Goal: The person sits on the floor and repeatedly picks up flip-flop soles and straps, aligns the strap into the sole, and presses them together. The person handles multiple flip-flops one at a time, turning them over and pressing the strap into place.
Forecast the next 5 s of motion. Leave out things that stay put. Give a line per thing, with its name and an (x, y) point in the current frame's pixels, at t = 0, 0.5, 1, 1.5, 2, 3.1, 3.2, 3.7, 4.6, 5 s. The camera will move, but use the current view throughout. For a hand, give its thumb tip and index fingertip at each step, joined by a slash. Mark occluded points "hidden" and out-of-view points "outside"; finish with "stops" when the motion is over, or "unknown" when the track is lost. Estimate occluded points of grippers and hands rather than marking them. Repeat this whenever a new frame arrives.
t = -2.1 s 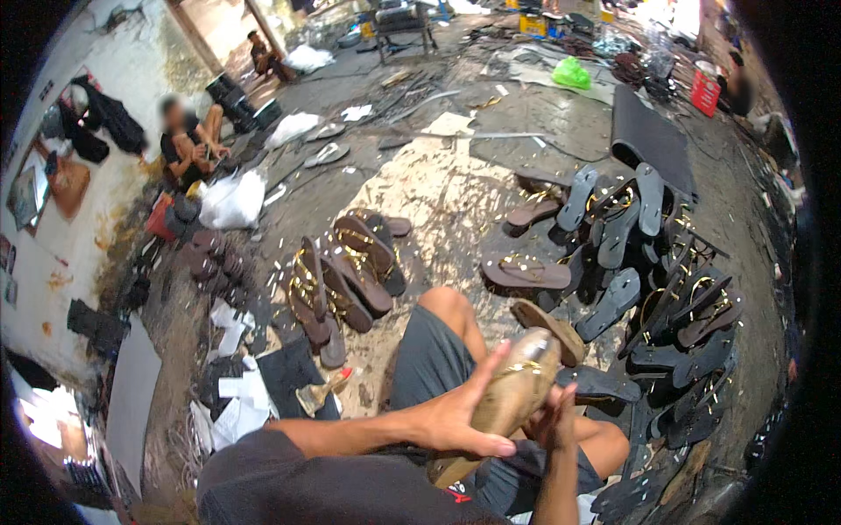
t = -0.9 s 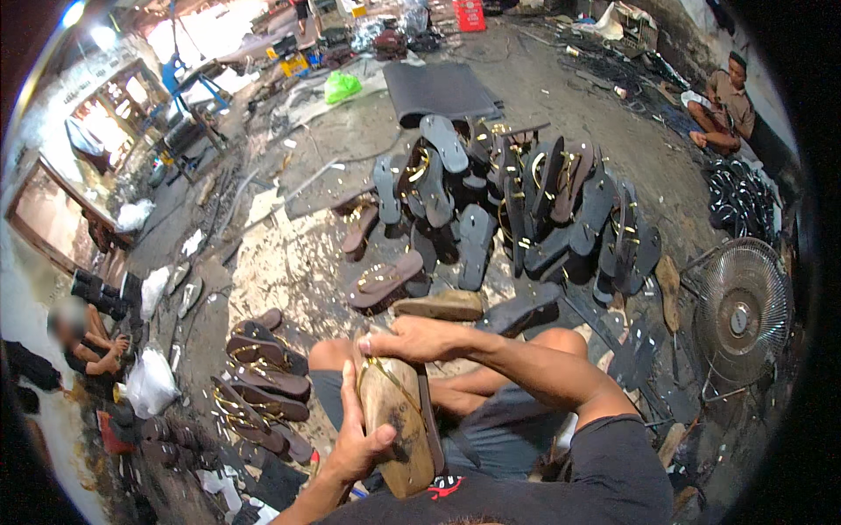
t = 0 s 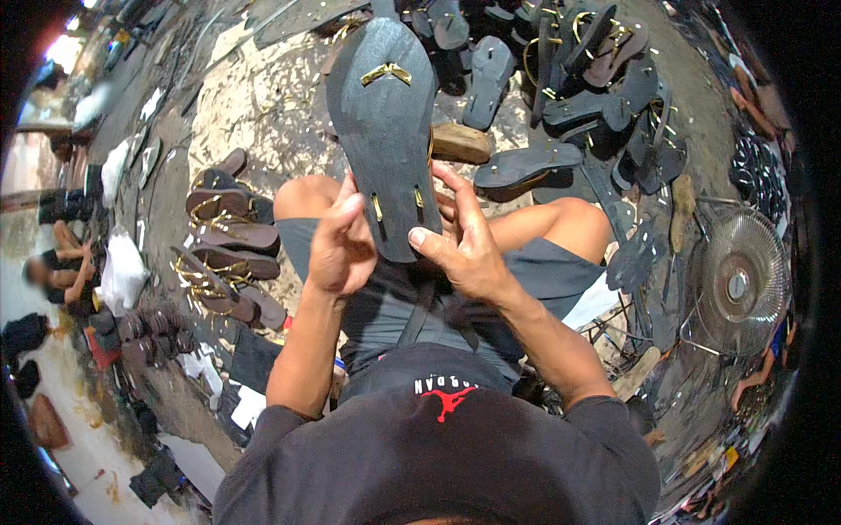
wooden shoe last: (361, 184) (364, 144) (366, 109) (412, 173) stops
wooden shoe last: (460, 142) (460, 142) (460, 142) (460, 142) (460, 142) (460, 142) (433, 147) (418, 145) (331, 197) (362, 251)
brown flip-flop with gold strap: (386, 138) (386, 134) (296, 133) (239, 235) stops
brown flip-flop with gold strap: hidden hidden hidden (385, 107) (357, 141) (370, 186) (305, 216) (276, 171) (267, 213) (376, 217)
left hand: (376, 204)/(381, 159) (402, 215)/(373, 168) (264, 135)/(289, 101) (176, 238)/(167, 234) (341, 108)/(305, 81) (399, 255)/(365, 199) (310, 256)/(302, 228) (274, 191)/(281, 181) (240, 153)/(267, 110) (335, 252)/(320, 224)
right hand: (413, 235)/(433, 165) (419, 202)/(421, 162) (360, 184)/(383, 135) (429, 79)/(453, 78) (411, 239)/(391, 230) (436, 116)/(428, 124) (449, 127)/(460, 124) (442, 159)/(444, 150) (377, 261)/(396, 207) (429, 282)/(427, 229)

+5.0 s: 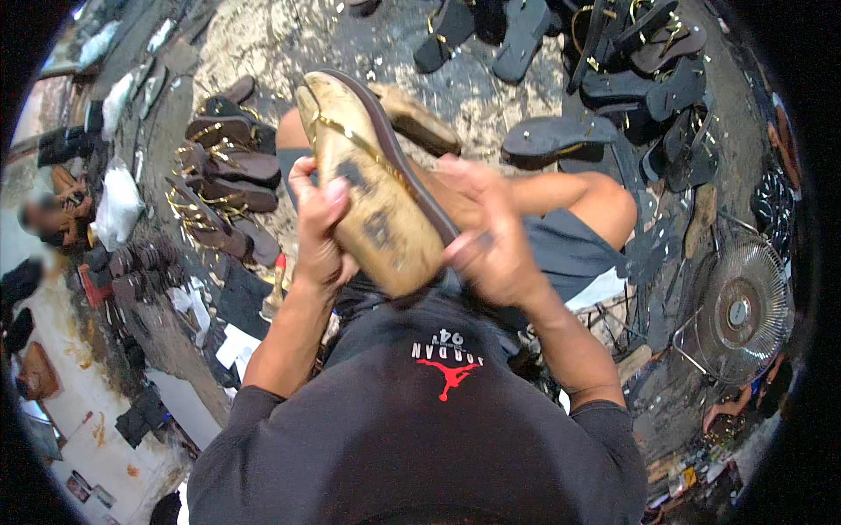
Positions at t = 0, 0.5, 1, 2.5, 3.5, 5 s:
wooden shoe last: (368, 190) (361, 252) (355, 182) (442, 90) (483, 88) (384, 102)
brown flip-flop with gold strap: (390, 151) (391, 234) (380, 144) (172, 200) (190, 183) (190, 183)
brown flip-flop with gold strap: (522, 37) (522, 37) (522, 37) (522, 37) (442, 224) (306, 90)
left hand: (337, 189)/(323, 155) (291, 303)/(331, 203) (305, 171)/(346, 98) (160, 183)/(163, 178) (450, 202)/(457, 165) (239, 79)/(276, 32)
right hand: (442, 236)/(446, 174) (449, 276)/(438, 315) (453, 229)/(391, 192) (469, 97)/(478, 86) (466, 172)/(458, 151) (407, 200)/(444, 134)

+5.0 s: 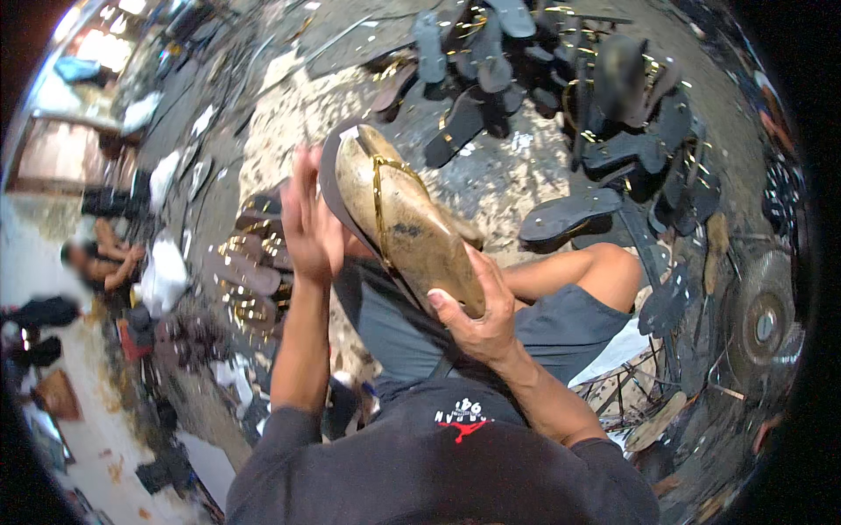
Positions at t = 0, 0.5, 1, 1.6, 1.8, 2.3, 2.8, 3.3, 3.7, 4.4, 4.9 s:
wooden shoe last: (407, 223) (396, 243) (404, 344) (480, 358) (476, 356) (434, 319) (394, 257) (407, 217) (416, 191) (489, 176) (498, 179)
brown flip-flop with gold strap: (344, 203) (408, 215) (448, 314) (423, 328) (419, 332) (369, 263) (402, 233) (415, 221) (423, 169) (289, 202) (278, 191)
brown flip-flop with gold strap: (570, 214) (570, 214) (570, 214) (570, 214) (570, 214) (570, 214) (570, 214) (570, 214) (570, 214) (570, 214) (525, 127)
left hand: (293, 200)/(317, 156) (397, 254)/(359, 220) (397, 387)/(369, 307) (396, 344)/(444, 353) (396, 360)/(436, 363) (452, 370)/(385, 275) (361, 253)/(374, 201) (436, 284)/(403, 233) (444, 250)/(398, 193) (287, 186)/(274, 186) (364, 143)/(376, 134)
right hand: (431, 298)/(457, 242) (421, 332)/(430, 267) (472, 360)/(452, 388) (513, 238)/(465, 244) (509, 237)/(465, 244) (427, 227)/(430, 259) (452, 300)/(445, 244) (445, 271)/(451, 229) (454, 229)/(469, 195) (498, 176)/(517, 153) (536, 162)/(524, 169)

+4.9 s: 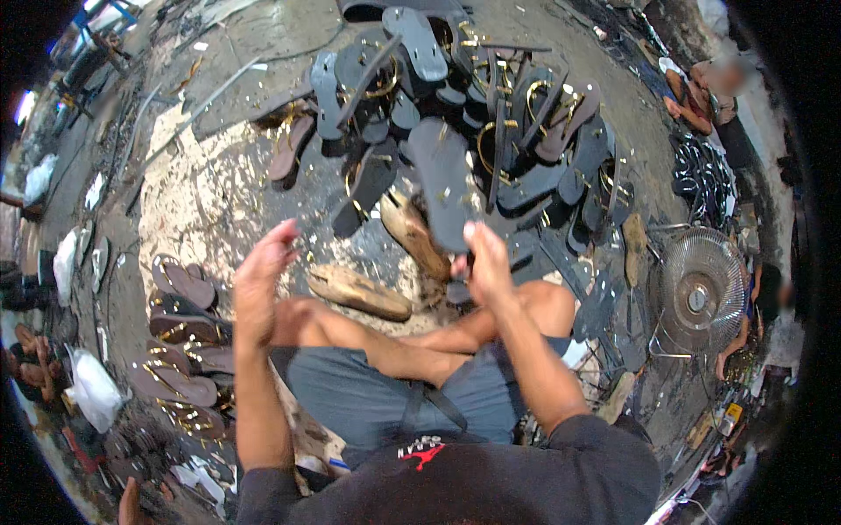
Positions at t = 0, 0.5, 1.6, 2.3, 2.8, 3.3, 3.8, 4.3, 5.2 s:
wooden shoe last: (359, 291) (359, 291) (359, 291) (353, 336) (346, 347) (381, 459) (435, 433) (438, 436) (407, 412)
brown flip-flop with gold strap: (444, 181) (416, 390) (322, 359) (299, 339) (363, 319) (393, 427) (396, 431) (392, 416) (416, 358)
left hand: (283, 243)/(291, 223) (414, 377)/(413, 358) (353, 385)/(328, 349) (297, 368)/(279, 318) (339, 367)/(278, 323) (390, 509)/(330, 430) (444, 517)/(377, 401) (378, 464)/(406, 456) (312, 367)/(346, 309)
right hand: (465, 227)/(452, 233) (423, 369)/(416, 346) (377, 290)/(377, 258) (393, 404)/(397, 351) (378, 416)/(384, 374) (443, 445)/(459, 469) (455, 337)/(399, 342) (445, 327)/(404, 339) (453, 409)/(395, 390)

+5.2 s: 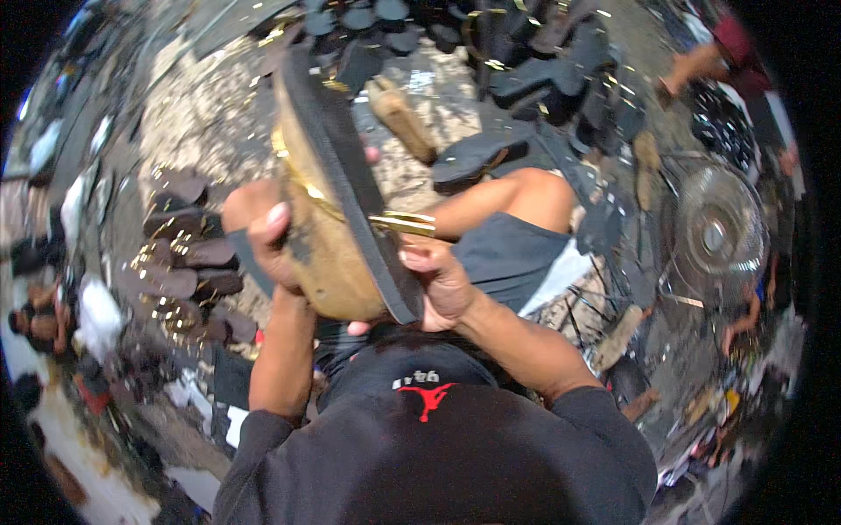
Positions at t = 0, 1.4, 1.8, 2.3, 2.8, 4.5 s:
wooden shoe last: (319, 223) (281, 143) (318, 155) stops
wooden shoe last: (401, 118) (401, 118) (401, 118) (401, 118) (401, 118) (291, 162)
brown flip-flop with gold strap: (352, 184) (233, 168) (179, 198) (150, 211) stops
brown flip-flop with gold strap: (481, 152) (481, 152) (481, 152) (466, 168) (369, 228) (206, 170)
left hand: (256, 212)/(302, 162) (212, 210)/(218, 147) (146, 201)/(155, 204) (193, 173)/(188, 157) (367, 198)/(363, 171) (219, 208)/(239, 167)
right hand: (400, 254)/(340, 236) (316, 231)/(341, 141) (327, 174)/(335, 160) (479, 175)/(473, 144) (378, 180)/(375, 168) (333, 238)/(350, 173)

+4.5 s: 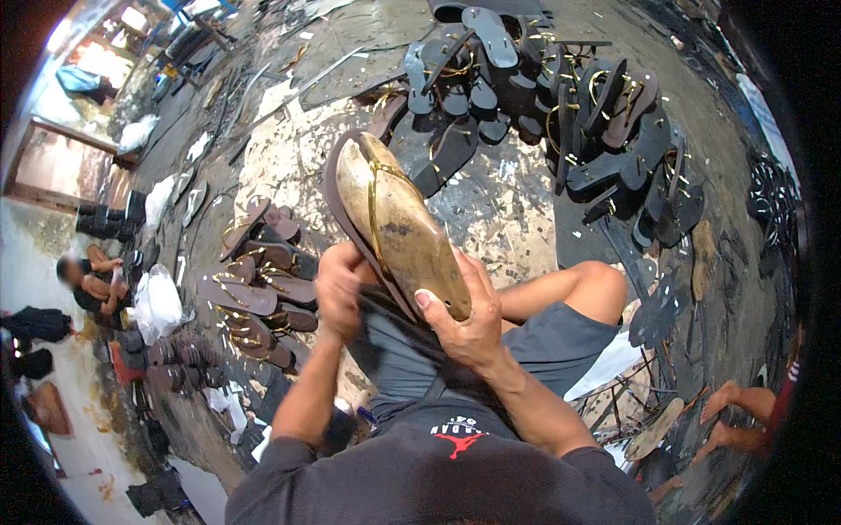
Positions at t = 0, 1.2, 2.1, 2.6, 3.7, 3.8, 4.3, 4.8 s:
wooden shoe last: (405, 226) (423, 330) (451, 339) (452, 344) hidden hidden hidden (415, 234)
brown flip-flop with gold strap: (348, 217) (449, 307) (406, 332) (413, 342) (438, 230) (439, 237) (420, 258) (366, 252)
left hand: (330, 244)/(351, 215) (397, 348)/(381, 296) (400, 350)/(442, 350) (409, 358)/(407, 346) (442, 292)/(407, 241) (445, 295)/(406, 241) (417, 275)/(415, 233) (330, 240)/(389, 198)
right hand: (422, 294)/(447, 244) (480, 338)/(454, 351) (472, 242)/(431, 260) (466, 253)/(440, 270) (479, 286)/(467, 252) (485, 272)/(464, 248) (453, 309)/(467, 261) (441, 296)/(461, 252)

